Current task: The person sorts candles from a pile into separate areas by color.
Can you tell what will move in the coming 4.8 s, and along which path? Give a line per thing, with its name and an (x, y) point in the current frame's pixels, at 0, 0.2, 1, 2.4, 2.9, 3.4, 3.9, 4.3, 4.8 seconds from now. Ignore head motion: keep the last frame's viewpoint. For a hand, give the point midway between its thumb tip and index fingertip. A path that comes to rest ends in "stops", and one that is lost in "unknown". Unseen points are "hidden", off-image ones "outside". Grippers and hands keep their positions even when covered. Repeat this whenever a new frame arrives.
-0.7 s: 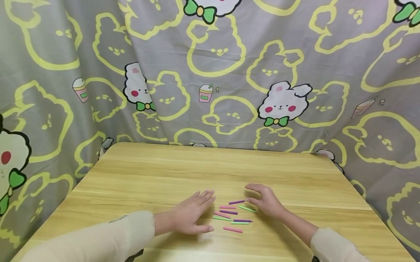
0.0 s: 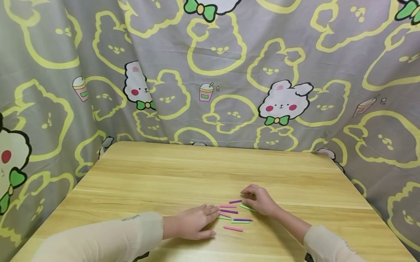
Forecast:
purple candle: (237, 202) (237, 202) (236, 201) (244, 188) (247, 182) stops
right hand: (242, 200) (241, 200) (241, 203) (249, 192) (253, 185) (255, 182) (255, 184) (255, 185) (256, 180)

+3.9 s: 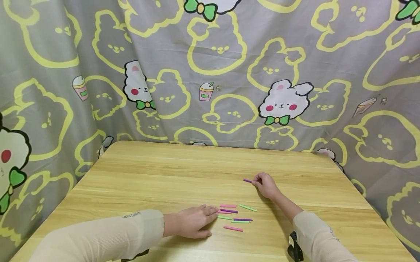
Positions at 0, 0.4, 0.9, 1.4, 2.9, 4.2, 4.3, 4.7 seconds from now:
right hand: (255, 184) (255, 184) (256, 179) (250, 186) (235, 214) stops

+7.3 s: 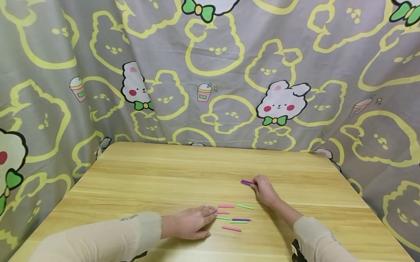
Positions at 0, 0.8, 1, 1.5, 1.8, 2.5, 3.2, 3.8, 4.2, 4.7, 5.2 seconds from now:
right hand: (252, 187) (253, 188) (253, 187) (254, 188) (255, 190) (250, 203) (247, 216) (246, 220) stops

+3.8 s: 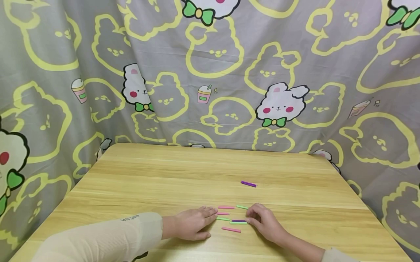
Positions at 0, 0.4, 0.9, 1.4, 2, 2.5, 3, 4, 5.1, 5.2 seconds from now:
purple candle: (240, 221) (240, 220) (239, 219) (239, 218) (243, 209) (246, 201) (248, 195) (248, 187) stops
right hand: (246, 221) (246, 220) (245, 222) (245, 222) (250, 213) (253, 206) (256, 199) (255, 190) stops

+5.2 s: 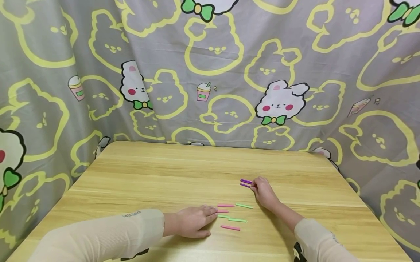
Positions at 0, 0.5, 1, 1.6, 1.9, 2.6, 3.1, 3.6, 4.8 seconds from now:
right hand: (252, 189) (253, 187) (251, 186) (247, 198) (247, 203) (246, 212) stops

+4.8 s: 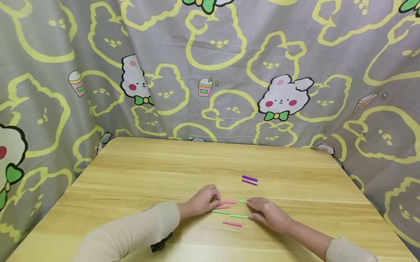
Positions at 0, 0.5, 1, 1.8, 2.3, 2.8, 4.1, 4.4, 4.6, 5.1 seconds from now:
pink candle: (228, 202) (227, 201) (226, 200) (221, 183) (219, 176) (216, 175) stops
left hand: (221, 205) (221, 205) (220, 203) (214, 185) (213, 179) (211, 176) (209, 177) (209, 174) stops

